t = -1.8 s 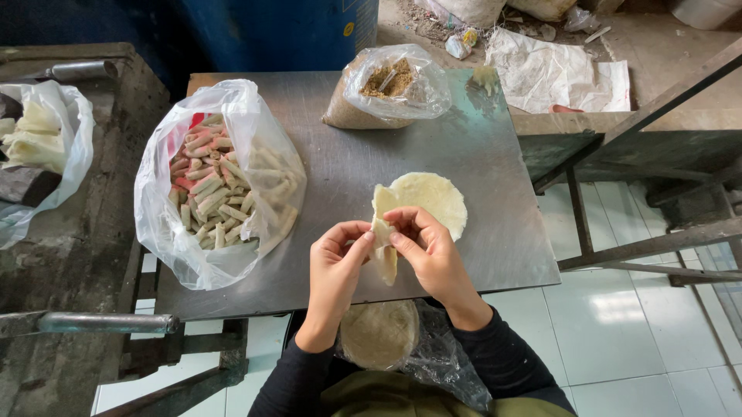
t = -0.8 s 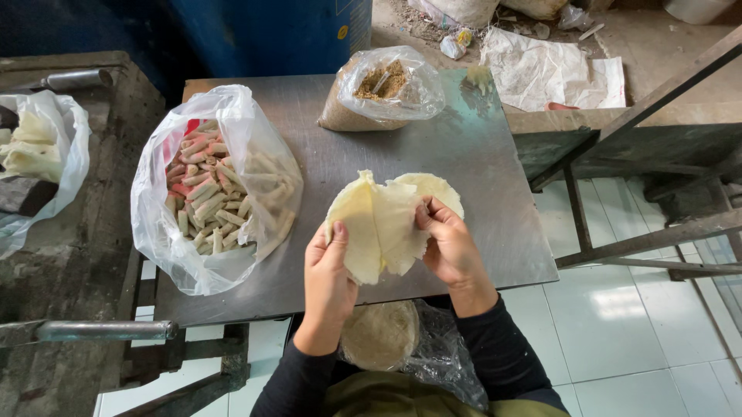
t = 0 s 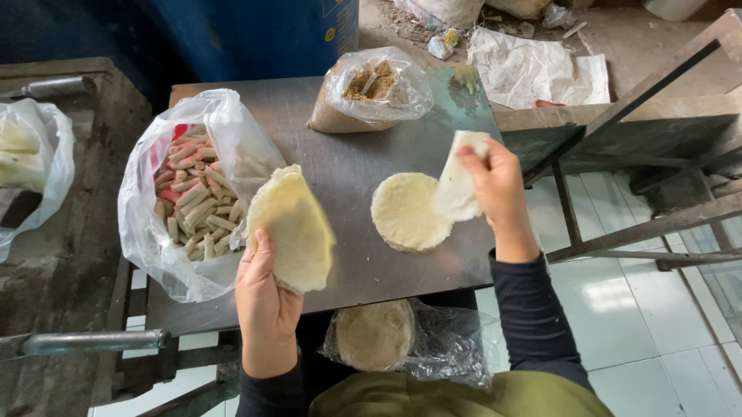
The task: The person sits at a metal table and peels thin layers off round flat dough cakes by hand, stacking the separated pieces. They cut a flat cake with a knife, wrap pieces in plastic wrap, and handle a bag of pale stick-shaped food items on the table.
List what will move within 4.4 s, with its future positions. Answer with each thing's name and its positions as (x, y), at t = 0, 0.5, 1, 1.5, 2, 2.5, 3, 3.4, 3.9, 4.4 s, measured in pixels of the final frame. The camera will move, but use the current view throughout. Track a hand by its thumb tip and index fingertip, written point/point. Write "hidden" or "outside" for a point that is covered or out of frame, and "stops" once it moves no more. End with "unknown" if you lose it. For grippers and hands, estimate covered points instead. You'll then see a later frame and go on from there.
thin round dough wrapper: (292, 229) (308, 229) (325, 228) (381, 236) (380, 239) (384, 236) (373, 243) (375, 236) (375, 254) (293, 235)
thin round dough wrapper: (460, 180) (413, 203) (413, 205) hidden hidden hidden hidden hidden hidden hidden
left hand: (261, 232)/(279, 210) (276, 233)/(293, 213) (300, 231)/(317, 212) (366, 247)/(377, 220) (380, 252)/(380, 235) (392, 259)/(382, 231) (371, 251)/(373, 235) (352, 246)/(358, 237) (367, 236)/(370, 225) (261, 230)/(268, 216)
right hand: (457, 154)/(454, 156) (396, 226)/(394, 220) (386, 251)/(390, 225) (385, 248)/(389, 226) (397, 256)/(392, 236) (402, 246)/(400, 245) (408, 232)/(402, 219) (412, 213)/(406, 216) (387, 223)/(385, 225) (465, 141)/(461, 150)

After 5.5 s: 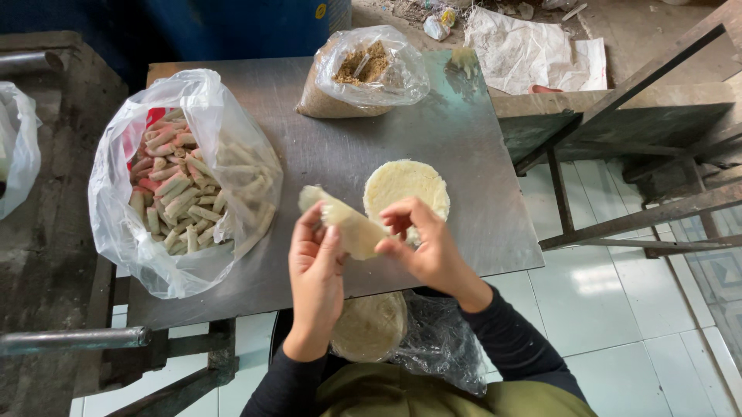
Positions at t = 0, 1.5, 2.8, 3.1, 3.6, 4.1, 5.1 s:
thin round dough wrapper: (345, 225) (365, 243) (343, 222) (349, 243) (267, 247) (281, 244) (416, 192)
thin round dough wrapper: hidden hidden (381, 214) (386, 250) (448, 124) (406, 194) hidden
left hand: (329, 229)/(324, 205) (348, 234)/(351, 226) (316, 222)/(323, 217) (347, 232)/(345, 223) (246, 228)/(243, 227) (280, 229)/(272, 228) (406, 179)/(401, 165)
right hand: (381, 243)/(386, 219) (381, 226)/(382, 225) (403, 216)/(399, 212) (399, 215)/(385, 216) (455, 137)/(453, 139) (400, 231)/(388, 219) (451, 176)/(454, 175)

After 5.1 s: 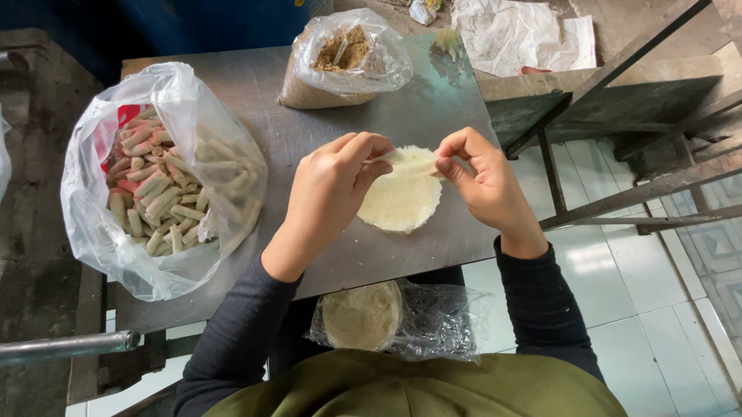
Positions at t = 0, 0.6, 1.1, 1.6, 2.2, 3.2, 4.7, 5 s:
clear plastic bag of dough wrappers: (388, 319) (388, 319) (388, 319) (391, 317) (392, 316) (406, 311) (400, 305) (404, 304)
left hand: (391, 167)/(386, 153) (377, 163)/(371, 153) (402, 206)/(400, 186) (467, 355)/(457, 332) (482, 359)/(486, 348) (335, 274)/(330, 272) (370, 273)/(363, 266) (368, 273)/(362, 264)
right hand: (439, 162)/(442, 161) (416, 157)/(422, 153) (429, 168)/(439, 152) (517, 316)/(513, 310) (385, 306)/(370, 290) (388, 322)/(372, 309) (401, 319)/(387, 309) (437, 314)/(424, 303)

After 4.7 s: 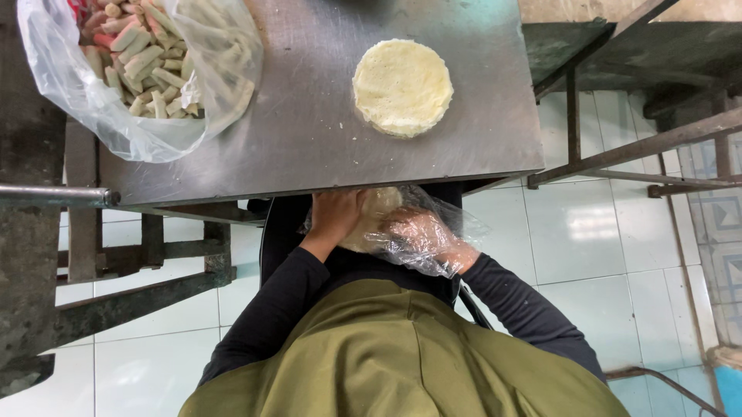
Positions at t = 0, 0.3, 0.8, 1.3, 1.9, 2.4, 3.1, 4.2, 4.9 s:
thin round dough wrapper: hidden hidden (532, 238) (434, 79) (402, 87) (401, 90) hidden hidden hidden
left hand: (367, 194)/(361, 187) (365, 193)/(360, 184) (377, 210)/(370, 185) (411, 54)/(411, 47) (384, 53)/(376, 48) (378, 63)/(367, 50) outside outside (400, 113)/(397, 73)
right hand: (394, 240)/(380, 229) (430, 238)/(419, 227) (540, 229)/(530, 212) (455, 41)/(454, 38) (418, 53)/(423, 55) (417, 64)/(430, 49) (483, 65)/(500, 38) (413, 140)/(405, 97) (479, 155)/(497, 113)

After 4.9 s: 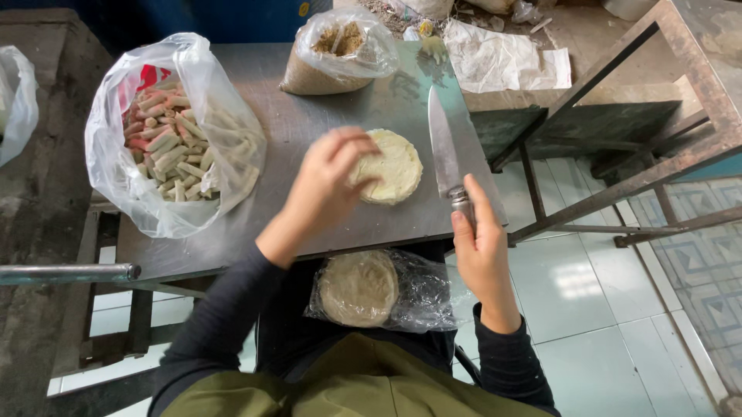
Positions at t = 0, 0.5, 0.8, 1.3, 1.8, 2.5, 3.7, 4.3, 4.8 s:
steel kitchen knife: (446, 156) (455, 161) (414, 166) (388, 167) (386, 167) (382, 162) (387, 175) (395, 193) (473, 180)
left hand: (383, 186)/(378, 156) (378, 172)/(362, 132) (371, 145)/(366, 92) (346, 176)/(394, 145) (348, 175)/(395, 147) (349, 177)/(397, 148) (346, 177)/(395, 145) (346, 175)/(396, 143) (354, 177)/(398, 142)
right hand: (452, 215)/(461, 181) (452, 202)/(467, 176) (427, 212)/(433, 181) (395, 207)/(396, 172) (392, 212)/(393, 174) (386, 203)/(387, 165) (398, 221)/(396, 184) (419, 266)/(415, 227) (488, 238)/(487, 205)

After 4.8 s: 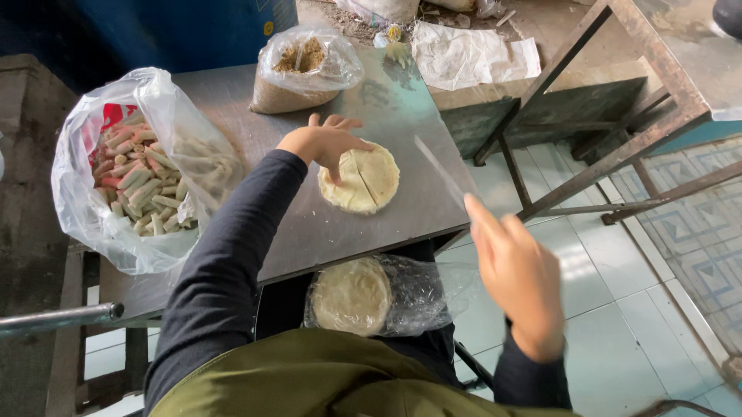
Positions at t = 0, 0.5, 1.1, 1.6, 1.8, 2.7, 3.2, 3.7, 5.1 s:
steel kitchen knife: (446, 180) (398, 132) (385, 119) (385, 119) (385, 119) (391, 192) (376, 193) (377, 201) (372, 197)
left hand: (335, 188)/(374, 149) (354, 170)/(331, 160) (357, 176)/(345, 161) (348, 185)/(338, 170) (347, 194)/(341, 175) (343, 184)/(327, 161) stops
right hand: (470, 234)/(464, 202) (419, 168)/(417, 142) (370, 178)/(361, 154) (377, 178)/(363, 166) (379, 179)/(367, 168) (426, 226)/(417, 197) (416, 242)/(404, 214) (436, 263)/(408, 225) (427, 254)/(400, 218)

